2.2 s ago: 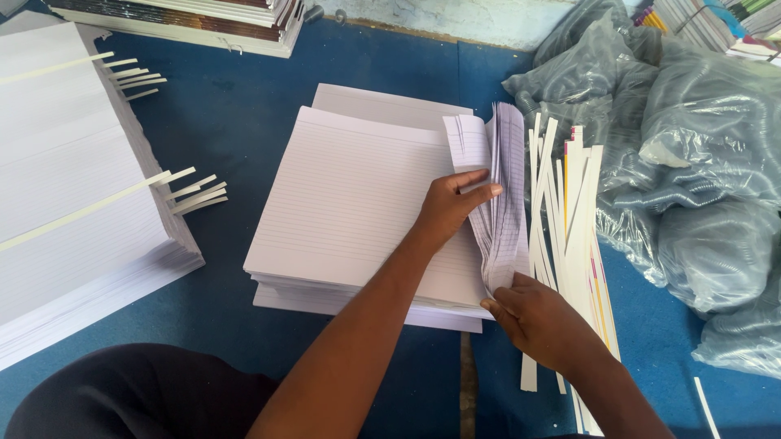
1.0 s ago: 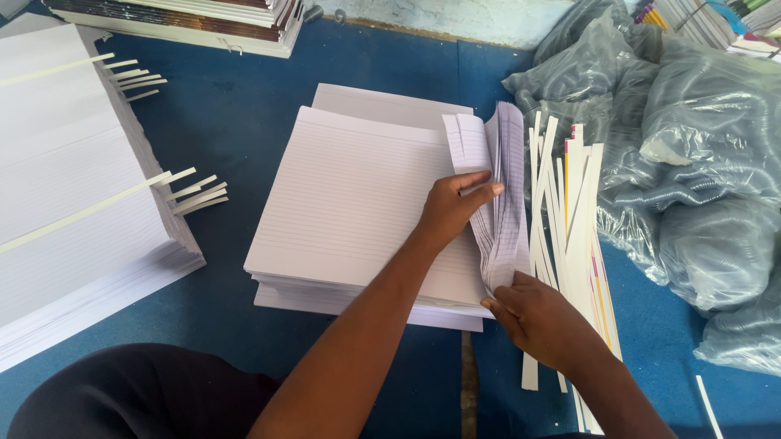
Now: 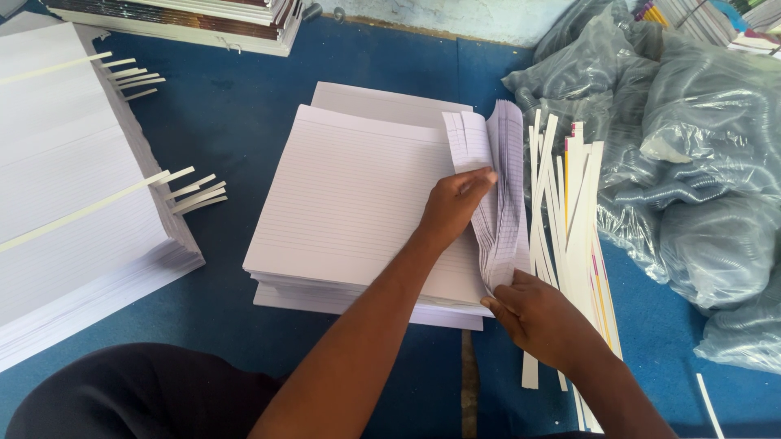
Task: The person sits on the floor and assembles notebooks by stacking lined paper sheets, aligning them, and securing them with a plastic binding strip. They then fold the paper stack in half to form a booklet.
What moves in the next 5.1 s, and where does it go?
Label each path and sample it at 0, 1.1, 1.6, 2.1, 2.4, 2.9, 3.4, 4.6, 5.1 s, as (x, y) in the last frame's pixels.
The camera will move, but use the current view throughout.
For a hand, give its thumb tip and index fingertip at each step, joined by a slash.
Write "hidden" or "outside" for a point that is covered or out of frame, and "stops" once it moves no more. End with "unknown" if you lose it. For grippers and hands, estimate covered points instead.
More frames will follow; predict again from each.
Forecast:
left hand: (495, 178)/(493, 171) (492, 187)/(491, 166) (478, 190)/(491, 169) (505, 188)/(491, 172) (503, 188)/(490, 172) (497, 188)/(491, 173) (495, 187)/(491, 174) (503, 176)/(492, 165) (495, 183)/(491, 168)

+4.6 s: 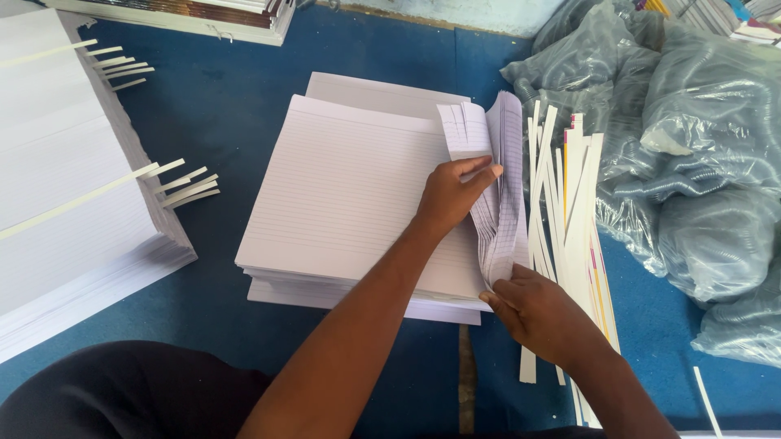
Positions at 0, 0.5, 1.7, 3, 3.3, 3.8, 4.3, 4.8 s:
left hand: (501, 171)/(490, 159) (493, 178)/(489, 162) (501, 172)/(492, 167) (479, 180)/(470, 131) (489, 165)/(490, 180) (503, 174)/(489, 167) (496, 173)/(489, 164) (481, 177)/(493, 159)

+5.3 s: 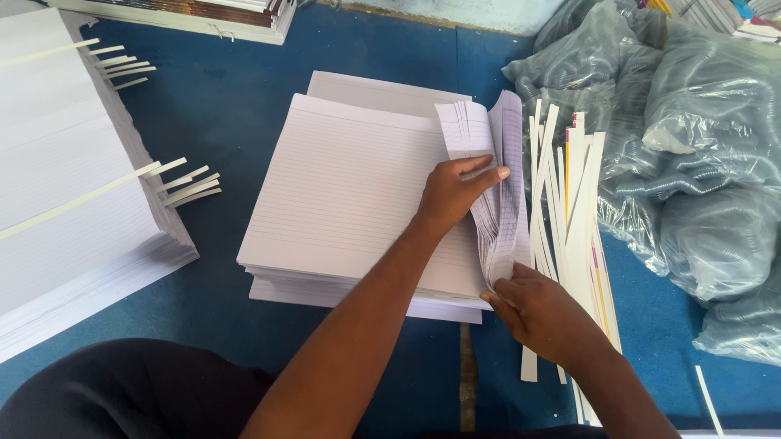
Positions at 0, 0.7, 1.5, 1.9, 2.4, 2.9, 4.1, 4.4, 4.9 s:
left hand: (506, 174)/(491, 161) (501, 173)/(491, 159) (483, 175)/(493, 162) (509, 175)/(492, 158) (501, 177)/(491, 159) (483, 184)/(474, 137) (500, 178)/(493, 166) (485, 182)/(476, 138) (511, 174)/(497, 166)

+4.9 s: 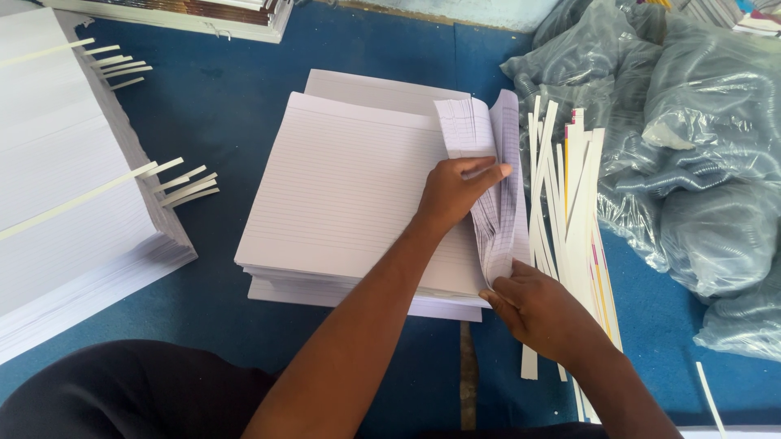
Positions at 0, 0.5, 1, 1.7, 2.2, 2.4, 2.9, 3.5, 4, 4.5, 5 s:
left hand: (509, 172)/(495, 164) (505, 175)/(496, 162) (483, 181)/(477, 132) (509, 179)/(496, 168) (497, 178)/(492, 153) (484, 183)/(488, 140) (513, 177)/(495, 167) (509, 181)/(497, 166) (505, 181)/(495, 157) (487, 178)/(498, 170) (509, 181)/(497, 172)

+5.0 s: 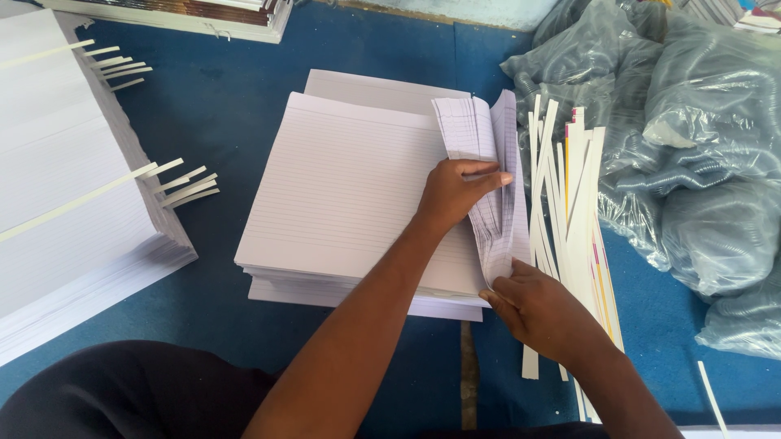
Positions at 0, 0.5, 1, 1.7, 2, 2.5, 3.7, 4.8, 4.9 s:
left hand: (509, 180)/(497, 171) (505, 180)/(496, 167) (487, 183)/(487, 140) (509, 181)/(498, 170) (507, 180)/(498, 167) (498, 180)/(494, 153) (508, 182)/(498, 172) stops

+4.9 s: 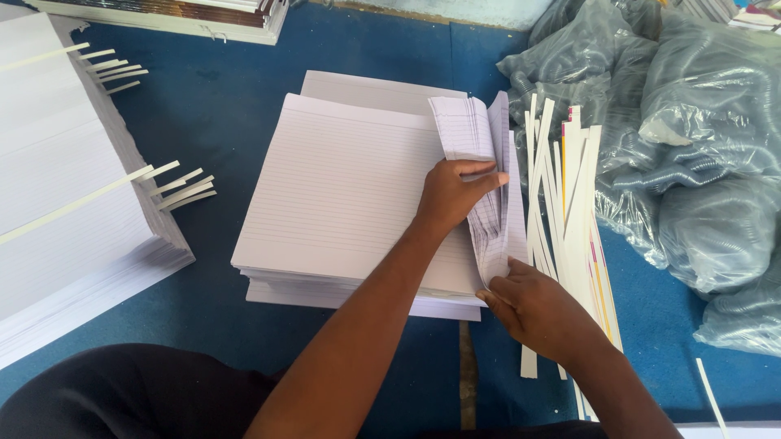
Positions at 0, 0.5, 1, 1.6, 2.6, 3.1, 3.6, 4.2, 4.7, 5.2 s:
left hand: (506, 180)/(494, 168) (501, 180)/(494, 168) (496, 184)/(492, 158) (512, 181)/(502, 181) (504, 183)/(497, 169) (489, 182)/(498, 168) (507, 182)/(495, 171) (503, 183)/(495, 169) (499, 182)/(494, 167) (493, 183)/(501, 168)

